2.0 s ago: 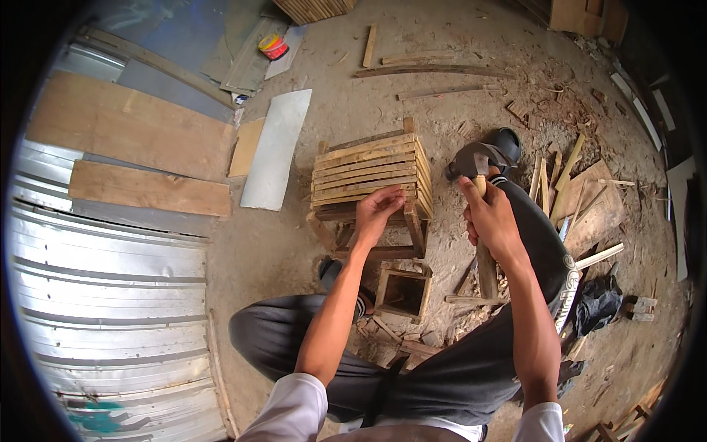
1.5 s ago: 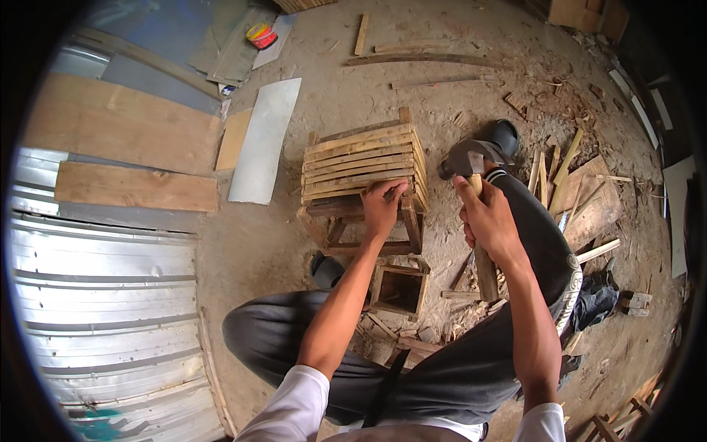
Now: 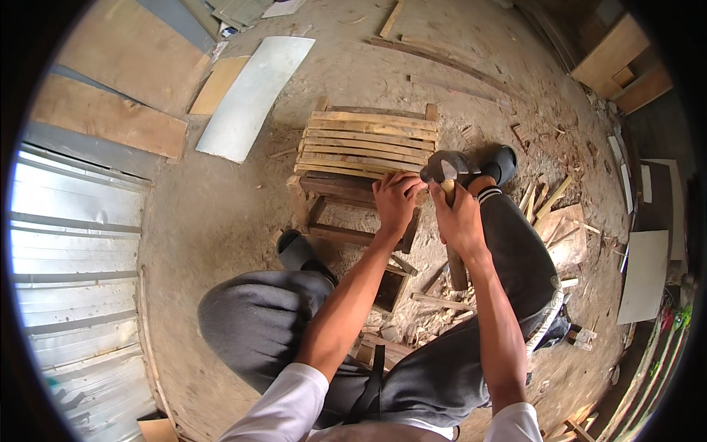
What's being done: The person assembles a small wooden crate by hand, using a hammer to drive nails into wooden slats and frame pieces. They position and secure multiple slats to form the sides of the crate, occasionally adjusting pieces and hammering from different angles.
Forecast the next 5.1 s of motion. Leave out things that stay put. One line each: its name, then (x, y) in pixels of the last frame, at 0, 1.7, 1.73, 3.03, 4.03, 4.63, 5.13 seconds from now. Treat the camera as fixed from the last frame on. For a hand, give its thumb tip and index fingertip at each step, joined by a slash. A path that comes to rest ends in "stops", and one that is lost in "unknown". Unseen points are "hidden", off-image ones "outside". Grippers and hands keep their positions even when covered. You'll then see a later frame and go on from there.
claw hammer with wooden handle: (450, 199) (449, 206) (452, 204) (454, 187) (466, 180) (456, 190) (465, 179)
left hand: (421, 184)/(419, 183) (425, 189)/(422, 187) (425, 188)/(422, 187) (401, 175)/(379, 153) (411, 178)/(382, 151) unknown
right hand: (434, 183)/(443, 200) (437, 195)/(444, 197) (438, 195)/(445, 197) (438, 181)/(450, 189) (445, 174)/(458, 188) (438, 183)/(455, 188) (447, 174)/(463, 184)

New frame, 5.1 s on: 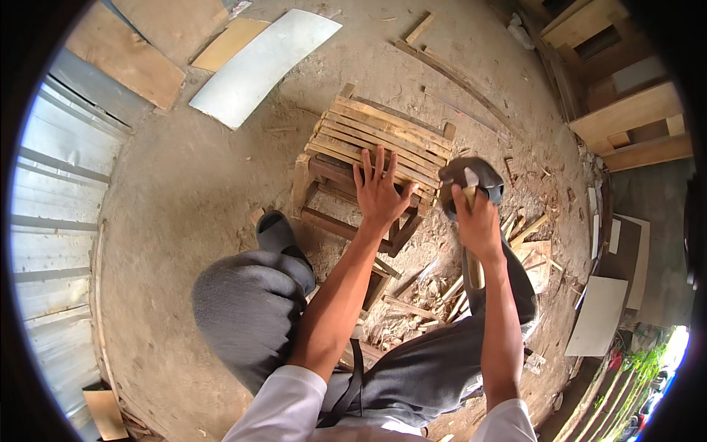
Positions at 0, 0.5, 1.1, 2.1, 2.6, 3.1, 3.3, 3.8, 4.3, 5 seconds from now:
claw hammer with wooden handle: (470, 199) (465, 212) (452, 215) (446, 213) (452, 217) (498, 231) (508, 244) (521, 245) (514, 245) (509, 242)
small slatted wooden crate: (372, 169) (372, 169) (372, 169) (372, 169) (372, 169) (372, 169) (372, 169) (380, 154) (399, 123) (379, 159)
right hand: (455, 191)/(465, 203) (451, 203)/(458, 208) (441, 207)/(451, 206) (435, 209)/(441, 210) (437, 208)/(443, 206) (486, 222)/(482, 234) (498, 219)/(491, 230) (512, 215)/(507, 221) (499, 218)/(495, 229) (493, 223)/(490, 233)

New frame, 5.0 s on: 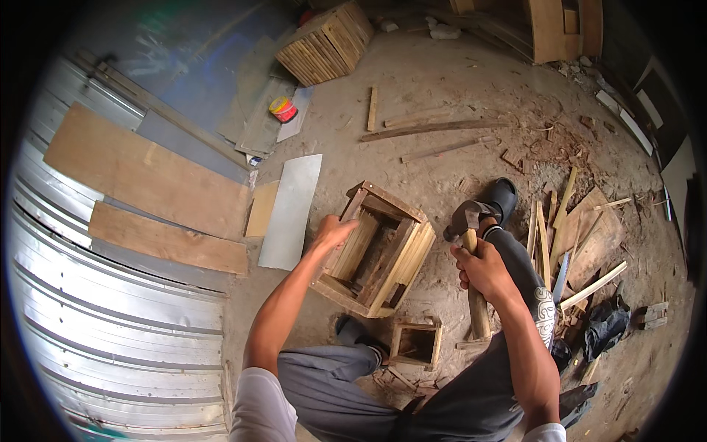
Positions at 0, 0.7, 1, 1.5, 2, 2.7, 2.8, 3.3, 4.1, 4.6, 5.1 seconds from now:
claw hammer with wooden handle: (472, 254) (450, 258) (446, 263) (449, 271) (476, 282) (496, 308) (489, 320) (486, 313) stops
small slatted wooden crate: (373, 250) (370, 260) (366, 260) (368, 261) (370, 260) (370, 258) (370, 258) (354, 260) (357, 252) (365, 256) (363, 255)
left hand: (355, 223)/(344, 233) (362, 240)/(351, 243) (377, 241)/(363, 249) (380, 242)/(366, 248) (380, 241)/(367, 246) (384, 239)/(372, 242) (383, 238)/(371, 241) (340, 243)/(333, 247) (328, 220)/(335, 225) (333, 238)/(343, 240) (376, 264)/(375, 249)
right hand: (454, 247)/(461, 256) (434, 251)/(443, 261) (435, 254)/(438, 261) (442, 261)/(444, 266) (464, 283)/(467, 291) (487, 314)/(495, 305) (469, 309)/(473, 301) (448, 284)/(444, 277) (448, 300)/(451, 286) (446, 303)/(450, 288) (530, 262)/(541, 258)

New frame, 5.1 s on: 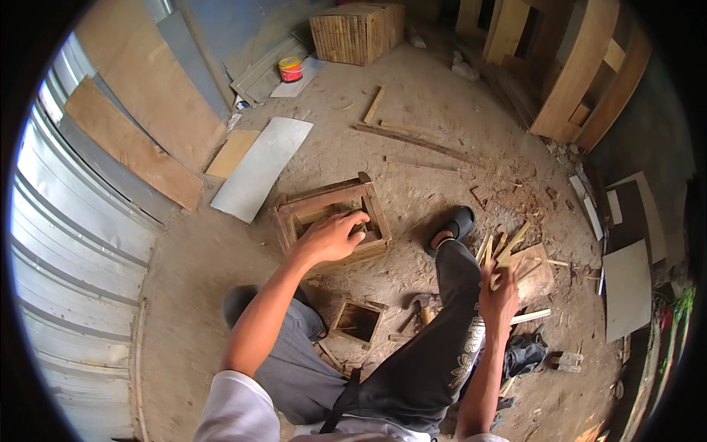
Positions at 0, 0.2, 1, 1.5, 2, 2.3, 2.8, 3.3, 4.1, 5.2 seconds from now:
long pale wooden slat: hidden hidden hidden (471, 274) (472, 271) (479, 287) (494, 147) (311, 231) (313, 210) (315, 212)
left hand: (362, 231)/(361, 219) (356, 219)/(357, 207) (375, 250)/(379, 237) (382, 261)/(387, 250) (375, 241)/(379, 231) (367, 252)/(372, 244) (329, 205)/(333, 190) (329, 248)/(326, 218) (302, 218)/(299, 204) (275, 221)/(272, 218)
right hand: (488, 267)/(496, 268) (483, 266)/(489, 268) (456, 248)/(458, 245) (480, 276)/(481, 278) (449, 311)/(462, 302) (465, 307)/(460, 312) (497, 223)/(493, 211) (385, 236)/(392, 240) (386, 190)/(387, 184) (388, 192)/(387, 186)

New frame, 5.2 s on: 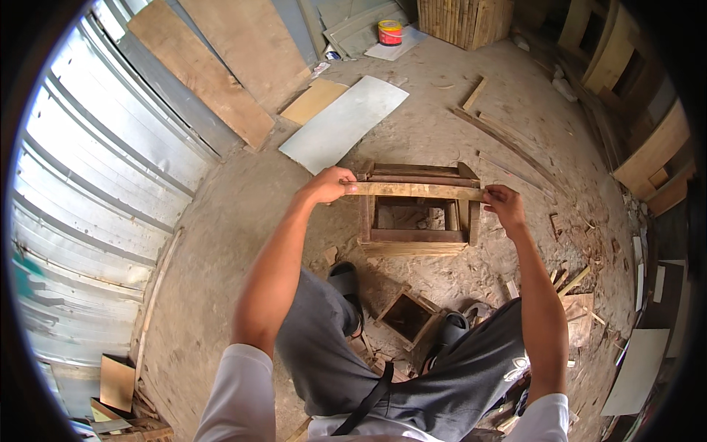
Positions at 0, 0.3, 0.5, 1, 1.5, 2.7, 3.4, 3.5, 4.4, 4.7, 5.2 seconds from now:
long pale wooden slat: (402, 190) (402, 190) (403, 190) (407, 187) (409, 180) (408, 227) (408, 234) stops
left hand: (357, 188)/(353, 183) (354, 189)/(351, 185) (354, 188)/(350, 183) (356, 186)/(355, 183) (358, 178)/(353, 173) (357, 227)/(348, 227) (358, 234)/(352, 232) (358, 234)/(351, 231) (355, 237)/(352, 235) (353, 237)/(351, 235) (355, 236)/(353, 229)
right hand: (485, 194)/(484, 187) (483, 194)/(484, 186) (483, 193)/(484, 188) (488, 191)/(488, 183) (485, 190)/(487, 182) (482, 237)/(481, 232) (483, 240)/(481, 232) (484, 241)/(482, 234) stops

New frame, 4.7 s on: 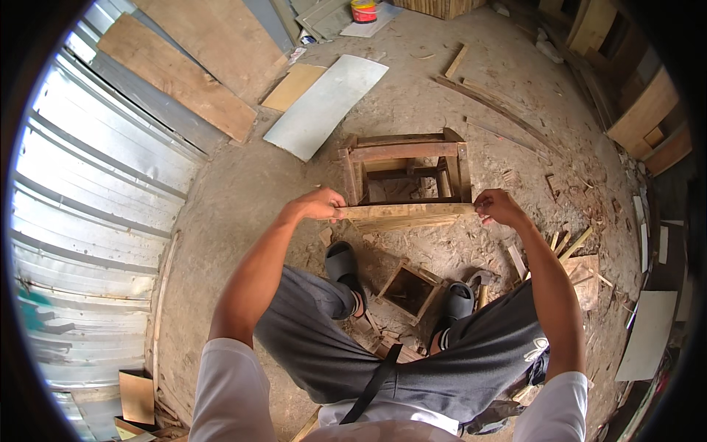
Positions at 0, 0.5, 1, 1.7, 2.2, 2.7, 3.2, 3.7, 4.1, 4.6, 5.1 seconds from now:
long pale wooden slat: (398, 210) (398, 209) (398, 208) (398, 209) (395, 209) (395, 209) (397, 209) (409, 185) (462, 119) (384, 142) (375, 195)
left hand: (344, 216)/(342, 214) (345, 214)/(343, 207) (343, 217)/(342, 208) (345, 217)/(343, 208) (342, 217)/(343, 210) (339, 215)/(342, 208) (338, 214)/(338, 208) (350, 203)/(350, 198) (420, 178)/(427, 174) (441, 208)/(431, 204) (447, 216)/(435, 197)
right hand: (478, 210)/(476, 206) (478, 211)/(476, 205) (477, 204)/(472, 198) (478, 206)/(472, 200) (479, 207)/(474, 199) (479, 207)/(475, 200) (477, 206)/(474, 201) (499, 167)/(496, 159) (450, 173)/(454, 159) (453, 194)/(448, 181) (452, 213)/(450, 199)

